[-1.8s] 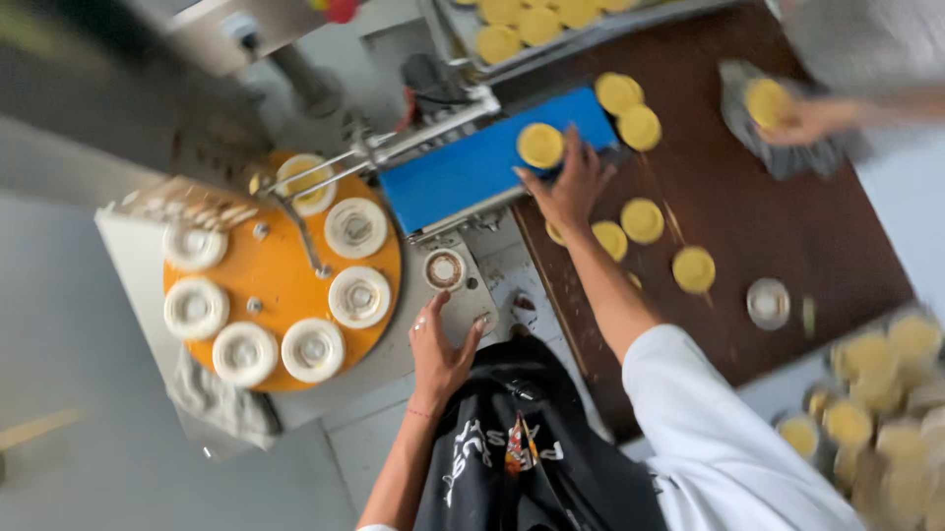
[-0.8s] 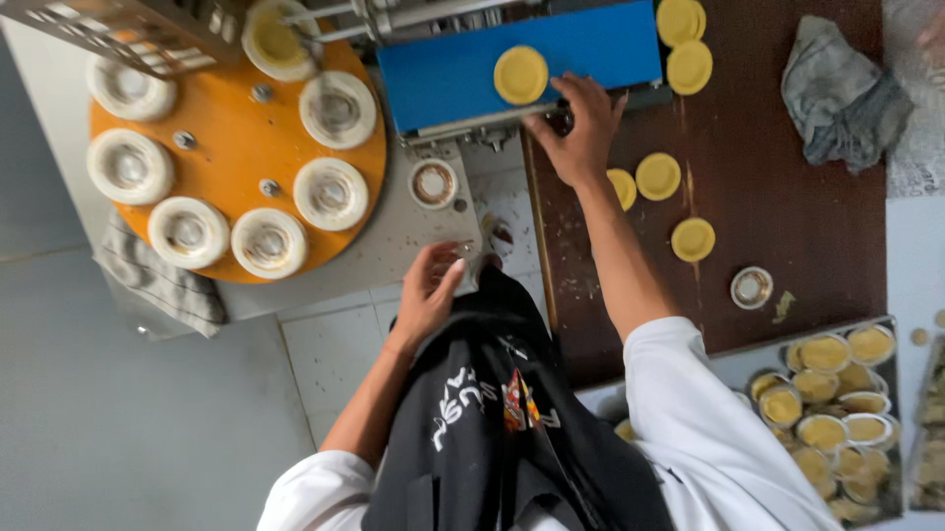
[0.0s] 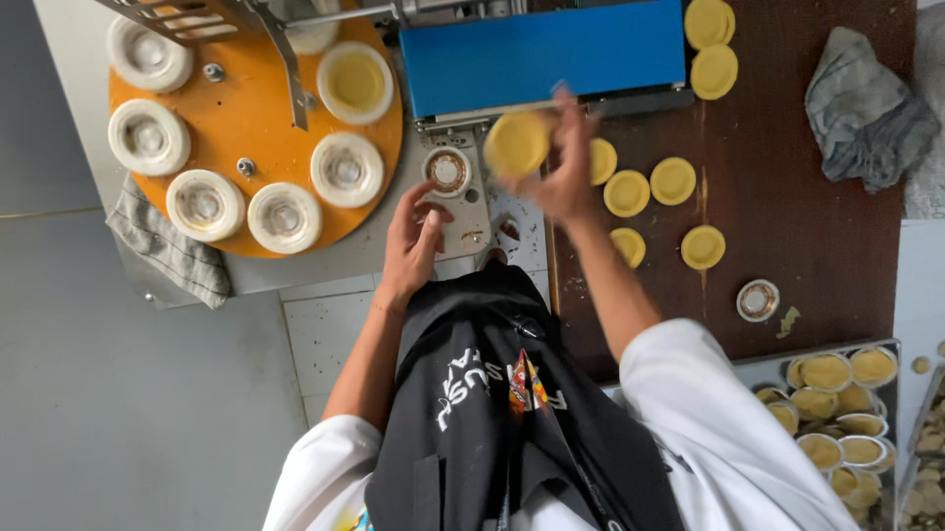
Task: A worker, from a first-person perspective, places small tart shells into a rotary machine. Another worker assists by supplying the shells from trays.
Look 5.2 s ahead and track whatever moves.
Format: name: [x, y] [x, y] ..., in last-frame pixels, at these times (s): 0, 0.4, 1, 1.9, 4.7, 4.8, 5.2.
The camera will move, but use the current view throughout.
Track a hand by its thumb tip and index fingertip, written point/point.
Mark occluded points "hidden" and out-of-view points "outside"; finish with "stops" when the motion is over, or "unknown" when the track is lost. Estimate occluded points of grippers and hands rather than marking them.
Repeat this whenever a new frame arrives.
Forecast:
pressed yellow tart shell: [517, 145] [459, 251] [473, 257] [591, 324] [634, 290] stops
left hand: [437, 219]/[441, 194] [409, 246]/[487, 224] [441, 245]/[494, 227] [520, 324]/[531, 317] unknown
right hand: [496, 184]/[566, 101] [500, 239]/[504, 157] [562, 225]/[519, 173] [599, 335]/[598, 335] [607, 416]/[645, 417] [611, 411]/[651, 416] [607, 452]/[626, 450]

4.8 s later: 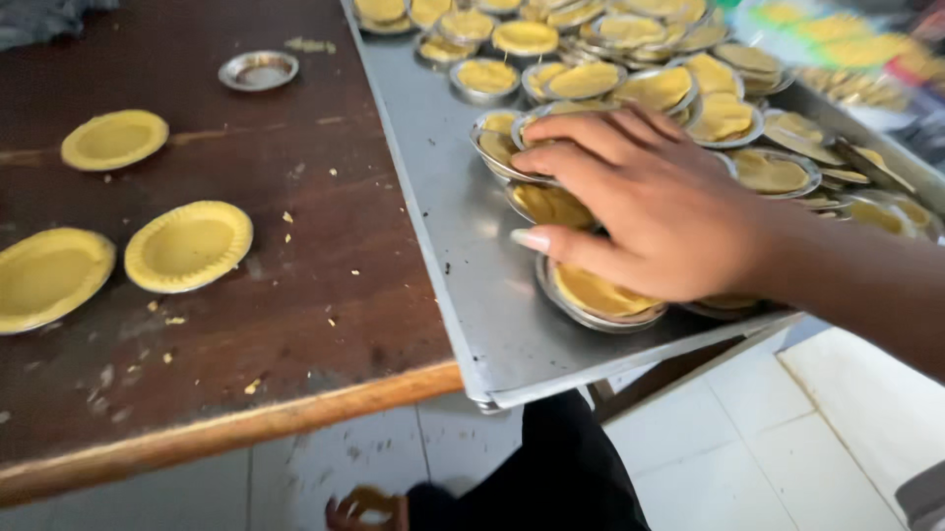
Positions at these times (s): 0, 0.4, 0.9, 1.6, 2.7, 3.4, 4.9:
pressed yellow tart shell: hidden outside [789, 390] outside [651, 341] [452, 309] [302, 169]
left hand: [420, 510]/[350, 497] outside unknown
right hand: [540, 246]/[521, 165] [647, 181]/[612, 136] unknown

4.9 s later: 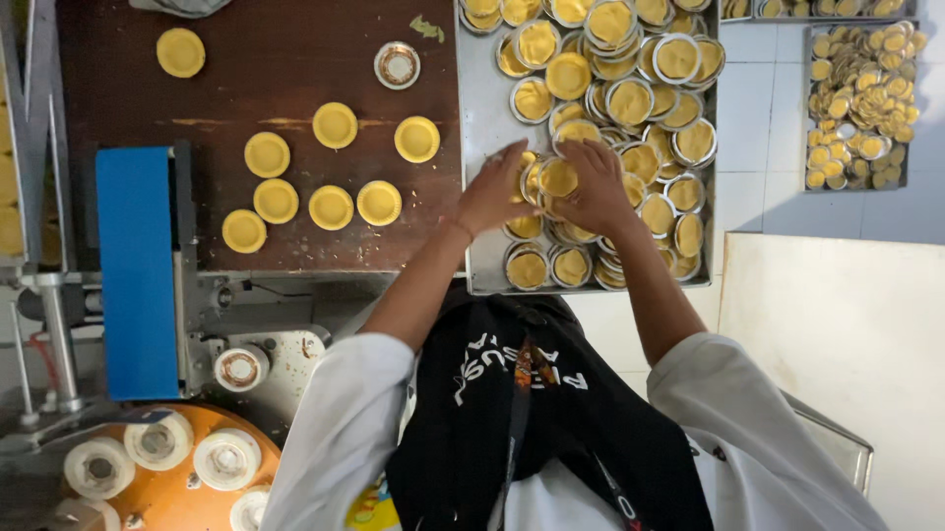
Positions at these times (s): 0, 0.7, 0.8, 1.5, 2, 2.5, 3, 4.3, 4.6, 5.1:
stack of dough-filled tins: [549, 178] [548, 177] [524, 147] [466, 326] [301, 505] [256, 509] outside outside outside outside
left hand: [546, 216]/[532, 145] [555, 185]/[521, 165] [540, 169]/[506, 147] [500, 366]/[433, 317] outside/[285, 528] outside outside outside outside outside
right hand: [559, 210]/[558, 152] [593, 211]/[610, 185] [597, 200]/[617, 171] [483, 318]/[488, 335] [314, 487]/[287, 490] [257, 523]/[245, 496] outside outside outside outside

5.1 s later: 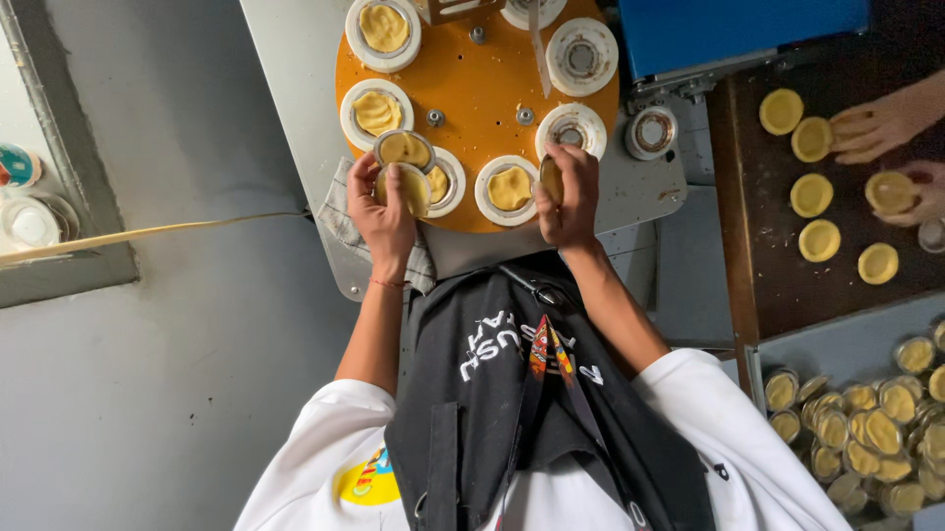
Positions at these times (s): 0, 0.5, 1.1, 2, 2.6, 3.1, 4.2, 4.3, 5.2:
stack of dough-filled tins: [402, 171] [489, 223] [487, 201] [431, 177] hidden hidden hidden hidden hidden
stack of dough-filled tins: hidden hidden hidden hidden hidden hidden outside [933, 346] [785, 326]
left hand: [396, 176]/[378, 160] [500, 209]/[491, 188] [493, 261]/[487, 198] [507, 211]/[460, 168] [499, 236]/[458, 178] [601, 222]/[588, 209] [782, 390]/[785, 356] [769, 382]/[771, 348] [802, 368]/[772, 308]
right hand: [541, 201]/[549, 153] [539, 207]/[540, 174] [565, 152]/[600, 116] [570, 187]/[588, 155] [574, 210]/[610, 154] [812, 336]/[850, 329] [931, 339]/outside [897, 344]/outside [790, 323]/[781, 309]

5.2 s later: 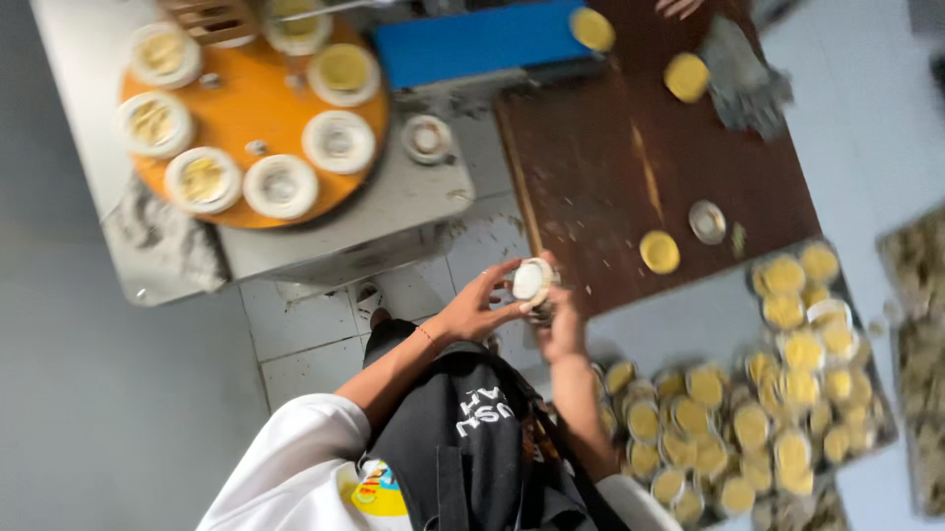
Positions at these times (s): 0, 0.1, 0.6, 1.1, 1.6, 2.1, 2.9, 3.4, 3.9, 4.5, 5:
stack of dough-filled tins: [534, 285] [478, 268] [325, 144] [320, 152] [344, 130] [374, 78] [351, 159] [394, 74] [345, 45] hidden hidden
pressed yellow tart shell: hidden hidden hidden hidden hidden hidden [339, 56] [339, 56] [481, 24] [416, 63] [436, 59]
left hand: [535, 317]/[522, 269] [483, 295]/[463, 251] [317, 241]/[295, 193] [314, 212]/[274, 171] [328, 194]/[283, 163] [389, 178]/[359, 134] [356, 185]/[348, 166] [422, 91]/[425, 77] [400, 91]/[348, 53] [427, 98]/[425, 65] [401, 79]/[445, 29]
right hand: [540, 283]/[542, 275] [498, 266]/[495, 247] [313, 170]/[312, 127] [301, 169]/[307, 136] [334, 151]/[339, 114] [355, 96]/[374, 49] [381, 126]/[388, 83] [454, 73]/[504, 29] [469, 50]/[522, 13] [420, 83]/[507, 45] [527, 97]/[502, 41]

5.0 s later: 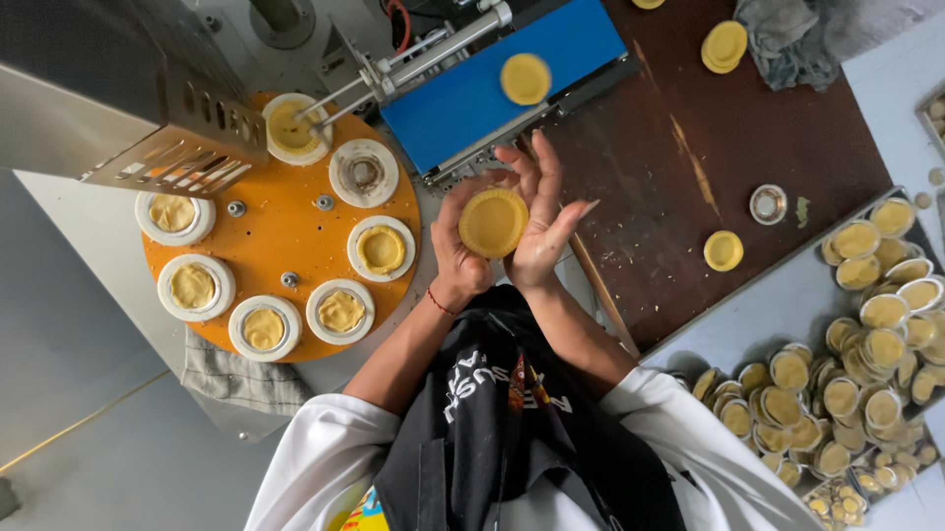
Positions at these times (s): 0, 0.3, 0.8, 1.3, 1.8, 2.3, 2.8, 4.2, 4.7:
pressed yellow tart shell: [493, 221] [493, 233] [494, 234] [500, 229] [525, 227] [598, 182] [622, 173] stops
pressed yellow tart shell: hidden hidden hidden hidden hidden [365, 168] [365, 168] [473, 225] [502, 224]
left hand: [477, 283]/[491, 180] [437, 213]/[494, 182] [469, 226]/[517, 211] [475, 220]/[524, 195] [521, 210]/[556, 200] [495, 214]/[492, 208] [481, 243]/[471, 237] [438, 213]/[460, 195] [468, 223]/[518, 190]
right hand: [591, 217]/[541, 145] [581, 196]/[506, 146] [588, 179]/[515, 136] [591, 167]/[523, 131] [606, 164]/[542, 136] [594, 176]/[600, 160] [552, 114]/[561, 98] [516, 149]/[455, 145] [579, 136]/[500, 110]

